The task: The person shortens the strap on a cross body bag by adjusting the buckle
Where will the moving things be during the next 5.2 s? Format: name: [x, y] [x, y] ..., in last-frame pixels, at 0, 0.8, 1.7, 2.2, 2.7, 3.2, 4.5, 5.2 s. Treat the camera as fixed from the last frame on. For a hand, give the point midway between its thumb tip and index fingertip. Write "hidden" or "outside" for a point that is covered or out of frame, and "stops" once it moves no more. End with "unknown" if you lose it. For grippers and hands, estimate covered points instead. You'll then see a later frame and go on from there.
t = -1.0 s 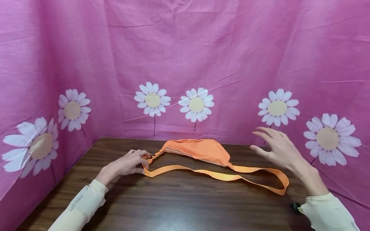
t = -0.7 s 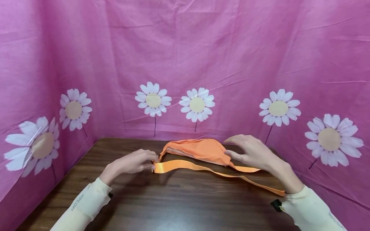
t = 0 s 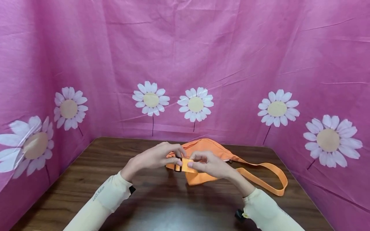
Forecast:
orange cross body bag with strap: [204, 148] [199, 163] [199, 162] [199, 164] [199, 161] [200, 163] stops
left hand: [187, 164] [192, 161] [193, 159] [195, 162] [193, 157] [194, 159] stops
right hand: [193, 168] [198, 162] [201, 157] [199, 159] [205, 158] [203, 157] [199, 159] [198, 156]

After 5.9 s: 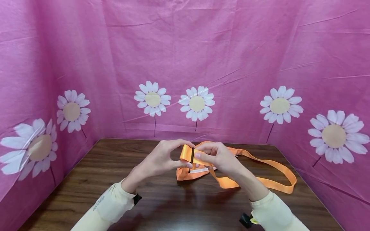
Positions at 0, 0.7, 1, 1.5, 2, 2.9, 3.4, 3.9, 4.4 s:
orange cross body bag with strap: [202, 164] [203, 163] [203, 165] [203, 164] [203, 165] [206, 164] [207, 159] [206, 162] [205, 164]
right hand: [198, 157] [205, 155] [200, 156] [206, 155] [202, 156] [214, 144] [228, 133] [210, 147] [205, 156]

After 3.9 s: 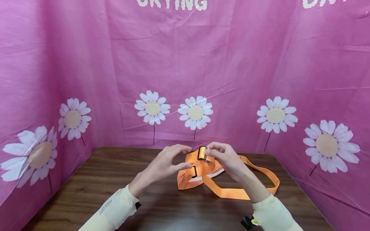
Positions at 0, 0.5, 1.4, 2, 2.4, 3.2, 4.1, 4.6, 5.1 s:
left hand: [195, 160] [197, 163] [195, 165] [194, 164] [195, 165] [194, 166] [197, 163] [198, 168] [193, 168]
right hand: [209, 154] [203, 163] [202, 163] [204, 162] [201, 162] [203, 164] [200, 166] [210, 157] [222, 147]

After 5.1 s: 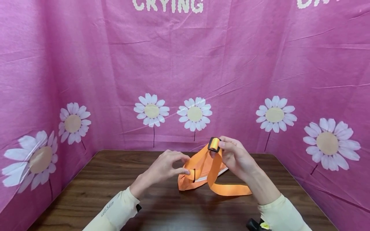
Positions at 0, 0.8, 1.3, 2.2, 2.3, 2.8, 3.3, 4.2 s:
left hand: [193, 169] [200, 165] [197, 166] [195, 165] [196, 166] [196, 166] [194, 163] [197, 163]
right hand: [221, 148] [202, 163] [206, 166] [207, 166] [206, 166] [204, 167] [207, 163] [201, 165]

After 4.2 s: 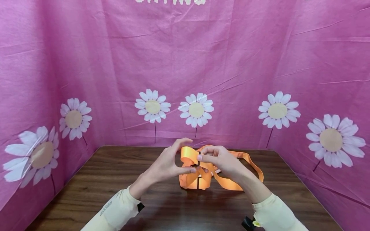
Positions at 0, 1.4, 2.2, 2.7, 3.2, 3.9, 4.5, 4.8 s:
left hand: [198, 159] [195, 167] [202, 163] [198, 161] [200, 164] [197, 161] [199, 164] [197, 161]
right hand: [202, 162] [224, 144] [204, 163] [210, 161] [204, 163] [209, 162] [204, 163] [207, 161]

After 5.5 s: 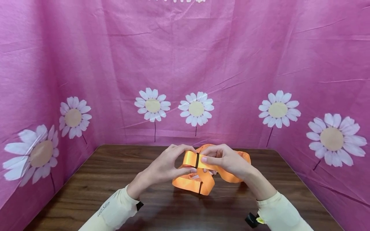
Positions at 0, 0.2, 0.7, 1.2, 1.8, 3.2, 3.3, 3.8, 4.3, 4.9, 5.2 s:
right hand: [205, 163] [205, 164] [207, 164] [205, 166] [213, 155] [221, 145] [216, 150] [204, 162] [207, 163] [205, 159] [209, 160]

